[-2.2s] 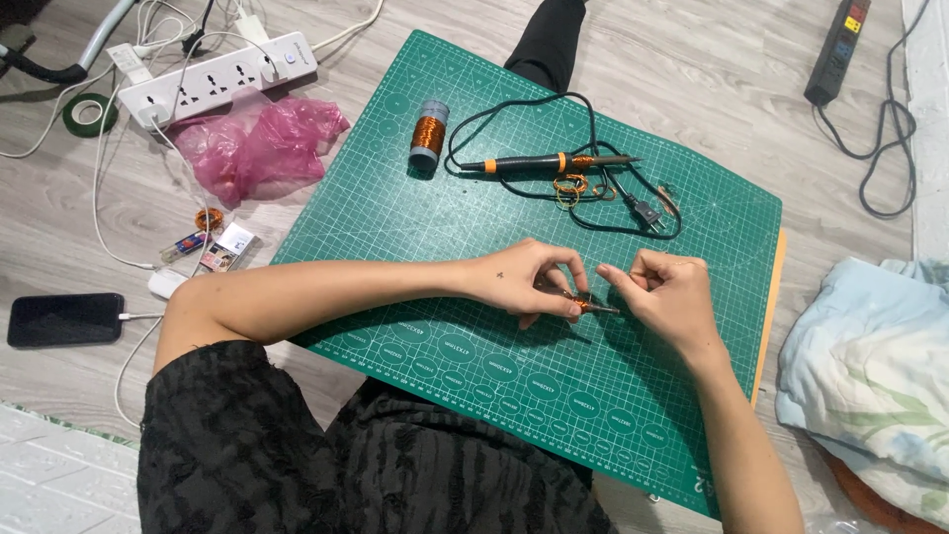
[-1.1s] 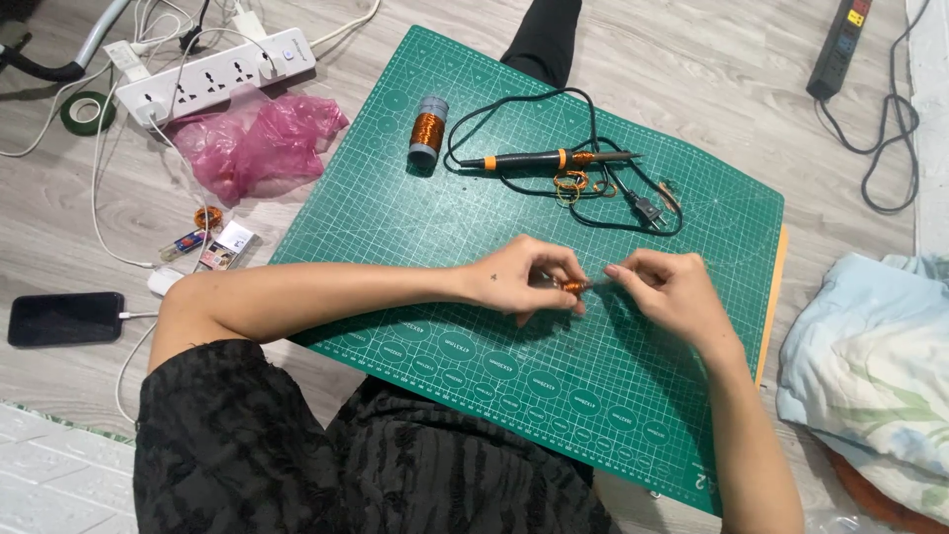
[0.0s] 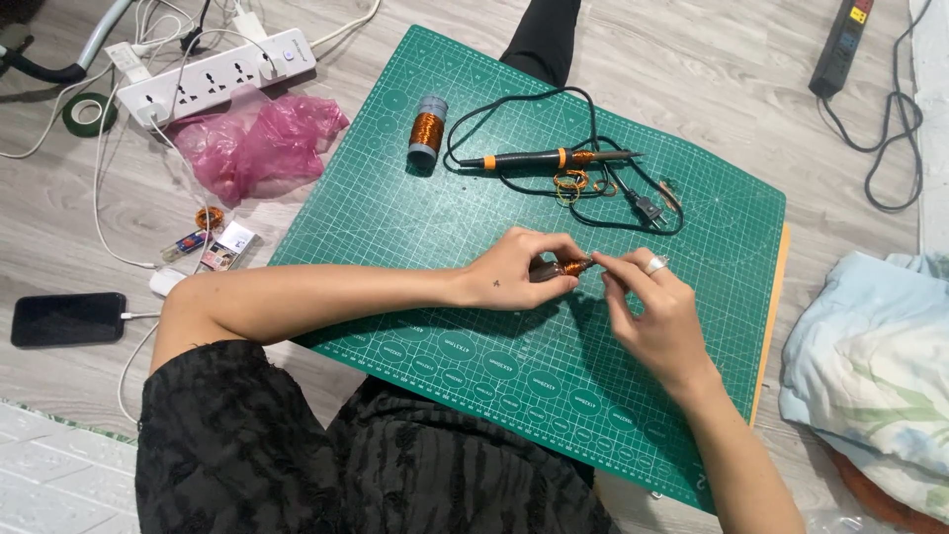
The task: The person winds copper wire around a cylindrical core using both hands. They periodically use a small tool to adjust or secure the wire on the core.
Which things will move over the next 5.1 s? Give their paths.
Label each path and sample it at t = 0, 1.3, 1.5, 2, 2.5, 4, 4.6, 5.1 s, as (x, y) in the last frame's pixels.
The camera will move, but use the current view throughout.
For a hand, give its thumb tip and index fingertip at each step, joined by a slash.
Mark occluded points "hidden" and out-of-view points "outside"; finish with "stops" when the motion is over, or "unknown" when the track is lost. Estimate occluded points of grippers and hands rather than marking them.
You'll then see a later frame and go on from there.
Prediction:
small screwdriver wound with copper wire: (568, 268) (565, 269) (566, 272) (567, 278) (570, 283) (564, 259) (563, 251) (568, 295)
left hand: (574, 277)/(583, 263) (572, 278)/(579, 260) (574, 281)/(580, 263) (574, 287)/(576, 267) (573, 293)/(578, 263) (573, 268)/(574, 250) (568, 259)/(571, 237) (569, 304)/(582, 272)
right hand: (611, 268)/(593, 257) (594, 278)/(593, 262) (580, 291)/(598, 244) (589, 295)/(590, 264) (589, 296)/(591, 271) (583, 284)/(577, 274) (599, 271)/(584, 267) (591, 270)/(582, 264)

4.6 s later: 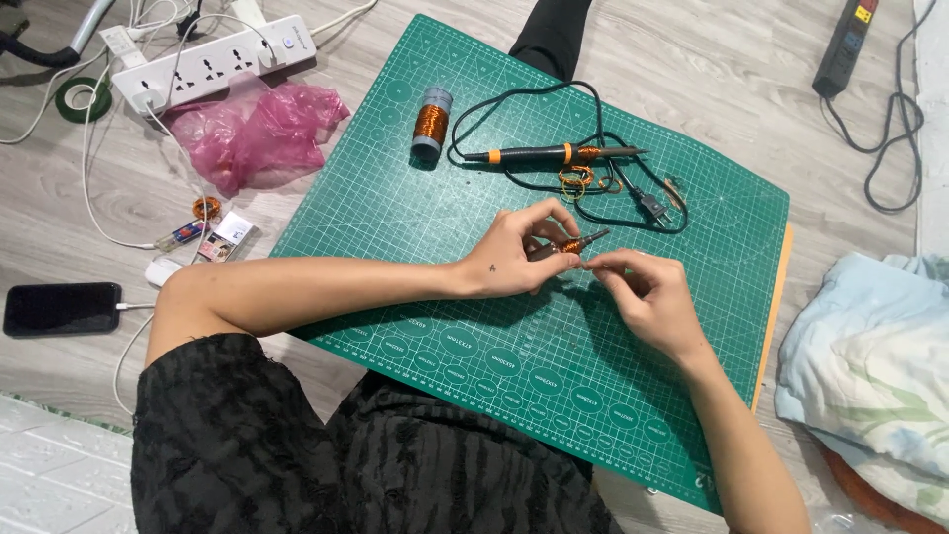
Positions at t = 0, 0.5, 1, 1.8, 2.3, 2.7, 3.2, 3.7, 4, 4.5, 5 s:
small screwdriver wound with copper wire: (566, 246) (570, 291) (574, 294) (568, 247) (571, 283) (570, 299) (571, 297) (569, 263) (567, 239) (566, 234) (574, 264)
left hand: (571, 254)/(575, 232) (571, 300)/(585, 268) (572, 310)/(586, 270) (571, 255)/(571, 241) (574, 295)/(581, 282) (570, 310)/(586, 297) (571, 306)/(583, 265) (574, 272)/(576, 260) (569, 244)/(572, 229) (565, 238)/(569, 221) (570, 257)/(576, 255)
right hand: (602, 266)/(587, 263) (594, 265)/(585, 259) (601, 263)/(608, 264) (597, 263)/(590, 269) (591, 283)/(580, 271) (593, 272)/(585, 264) (596, 264)/(595, 264) (601, 269)/(597, 269) (605, 270)/(583, 262) (611, 274)/(584, 261) (601, 270)/(578, 268)

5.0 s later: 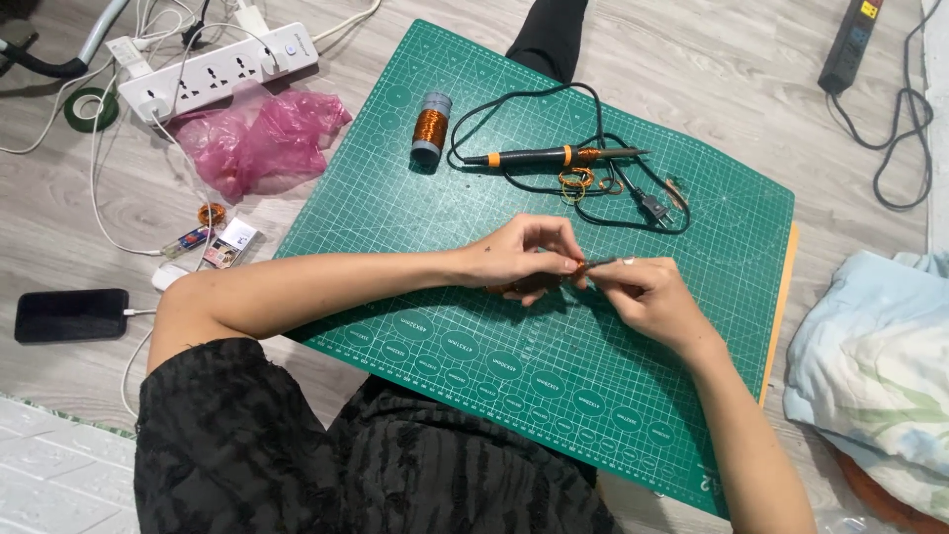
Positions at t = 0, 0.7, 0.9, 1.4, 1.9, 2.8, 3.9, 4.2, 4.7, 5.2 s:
small screwdriver wound with copper wire: (575, 268) (576, 297) (575, 298) (574, 297) (573, 302) (572, 253) (571, 253) (570, 247) (562, 238) (568, 271)
left hand: (571, 261)/(577, 260) (574, 300)/(578, 296) (574, 301)/(574, 288) (570, 303)/(573, 297) (570, 309)/(581, 303) (575, 257)/(581, 246) (572, 258)/(576, 244) (572, 251)/(575, 241) (567, 237)/(574, 229) (582, 259)/(590, 254)
right hand: (603, 274)/(579, 272) (602, 256)/(609, 258) (596, 261)/(620, 268) (592, 260)/(625, 270) (594, 268)/(615, 262) (584, 269)/(591, 259) (584, 266)/(586, 261) (590, 265)/(581, 257) (596, 274)/(573, 255) (610, 275)/(578, 273)

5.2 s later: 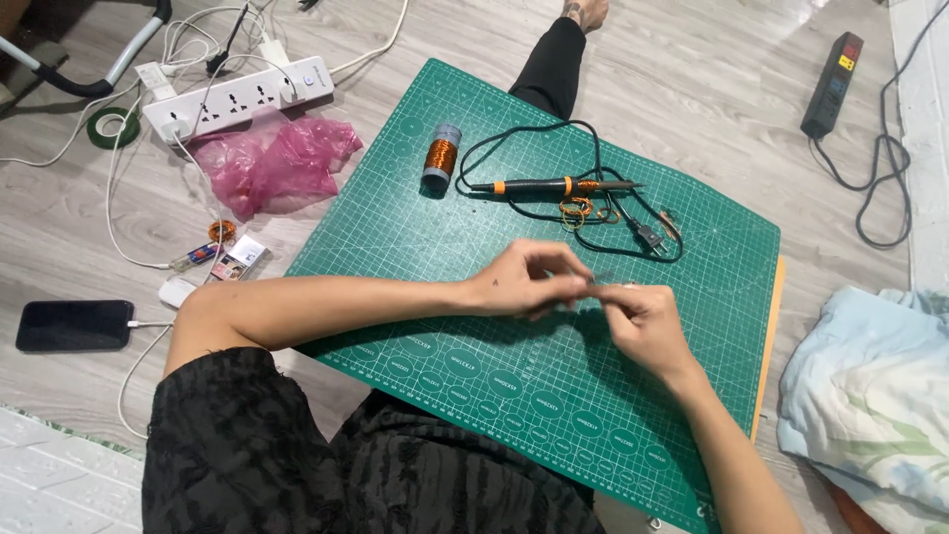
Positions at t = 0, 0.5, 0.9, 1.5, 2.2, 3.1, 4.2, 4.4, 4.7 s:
small screwdriver wound with copper wire: (569, 292) (580, 335) (578, 327) (574, 302) (576, 330) (576, 319) (574, 329) stops
left hand: (583, 281)/(590, 277) (575, 336)/(590, 335) (575, 331)/(585, 298) (580, 299)/(583, 297) (574, 328)/(584, 322) (577, 327)/(580, 320) (576, 335)/(580, 324) (576, 334)/(584, 311) (576, 338)/(580, 320)
right hand: (608, 298)/(579, 295) (594, 297)/(598, 296) (604, 293)/(601, 292) (599, 321)/(595, 317) (591, 313)/(583, 294) (593, 307)/(596, 304) (592, 310)/(588, 310) (589, 315)/(590, 313) (591, 319)/(595, 318)

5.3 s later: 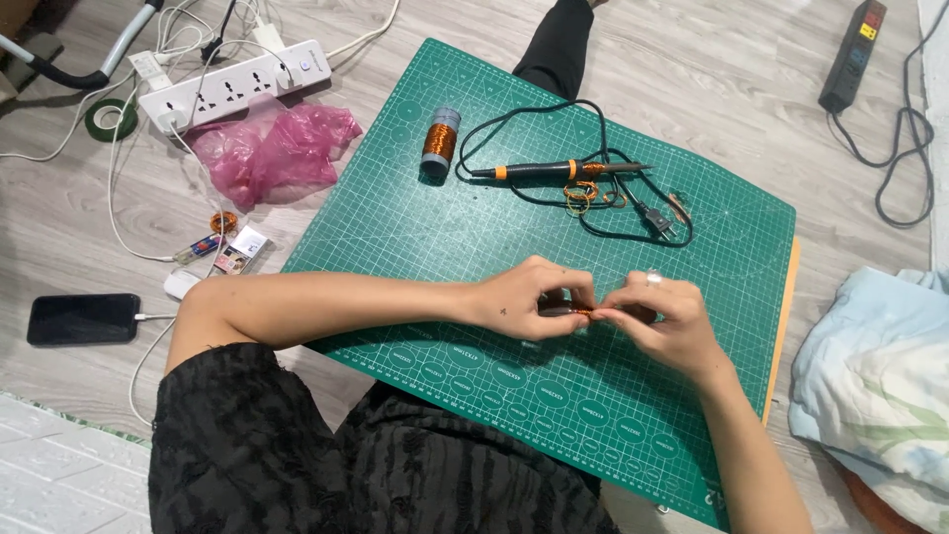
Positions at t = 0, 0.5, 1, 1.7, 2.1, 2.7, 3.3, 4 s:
small screwdriver wound with copper wire: (580, 313) (577, 279) (572, 254) (579, 313) (577, 325) (579, 319) (579, 316) (577, 267)
left hand: (582, 320)/(599, 306) (580, 285)/(584, 281) (574, 254)/(580, 245) (582, 316)/(587, 311) (579, 333)/(587, 326) (578, 328)/(590, 302) (583, 329)/(590, 312) (578, 267)/(583, 265)
right hand: (600, 307)/(603, 310) (603, 294)/(594, 286) (602, 284)/(593, 275) (593, 302)/(590, 307) (598, 299)/(604, 299) (600, 302)/(628, 311) (606, 297)/(620, 301) (591, 296)/(582, 296)

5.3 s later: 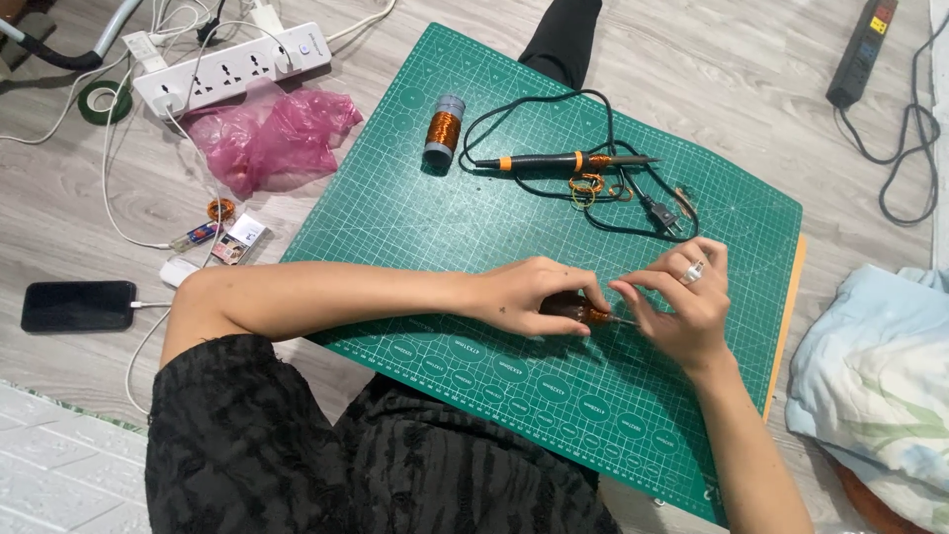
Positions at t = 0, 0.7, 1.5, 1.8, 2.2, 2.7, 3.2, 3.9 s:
small screwdriver wound with copper wire: (589, 311) (588, 307) (584, 255) (583, 254) (588, 290) (588, 305) stops
left hand: (587, 332)/(600, 312) (586, 329)/(598, 288) (590, 266)/(596, 249) (589, 262)/(593, 245) (592, 299)/(602, 282) (587, 325)/(599, 300) (585, 325)/(598, 294) (586, 322)/(606, 295)
right hand: (614, 275)/(624, 278) (615, 280)/(636, 284) (615, 276)/(610, 279) (610, 272)/(604, 269) (611, 275)/(612, 273) (612, 278)/(619, 278) (612, 280)/(618, 281) (611, 291)/(621, 292)

